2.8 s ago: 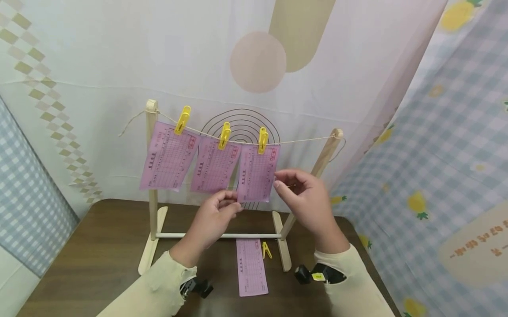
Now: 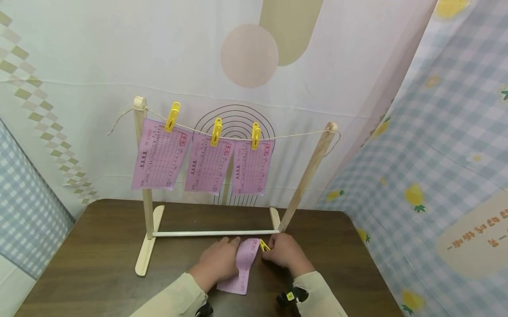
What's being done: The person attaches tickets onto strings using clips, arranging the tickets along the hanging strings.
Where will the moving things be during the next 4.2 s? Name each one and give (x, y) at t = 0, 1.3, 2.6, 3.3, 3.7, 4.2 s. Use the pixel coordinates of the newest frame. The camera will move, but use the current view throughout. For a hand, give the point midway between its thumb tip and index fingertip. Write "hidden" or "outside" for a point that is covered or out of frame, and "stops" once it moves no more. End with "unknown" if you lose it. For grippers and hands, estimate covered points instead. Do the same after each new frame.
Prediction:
pink paper ticket: (242, 266) (241, 246) (255, 228) (263, 209) (271, 200) (279, 187)
yellow clothes peg: (264, 246) (268, 227) (285, 189) (289, 168) (299, 142) (303, 125)
left hand: (239, 254) (237, 243) (249, 224) (259, 208) (266, 197) (275, 185)
right hand: (269, 253) (273, 227) (293, 190) (299, 164) (308, 134) (310, 117)

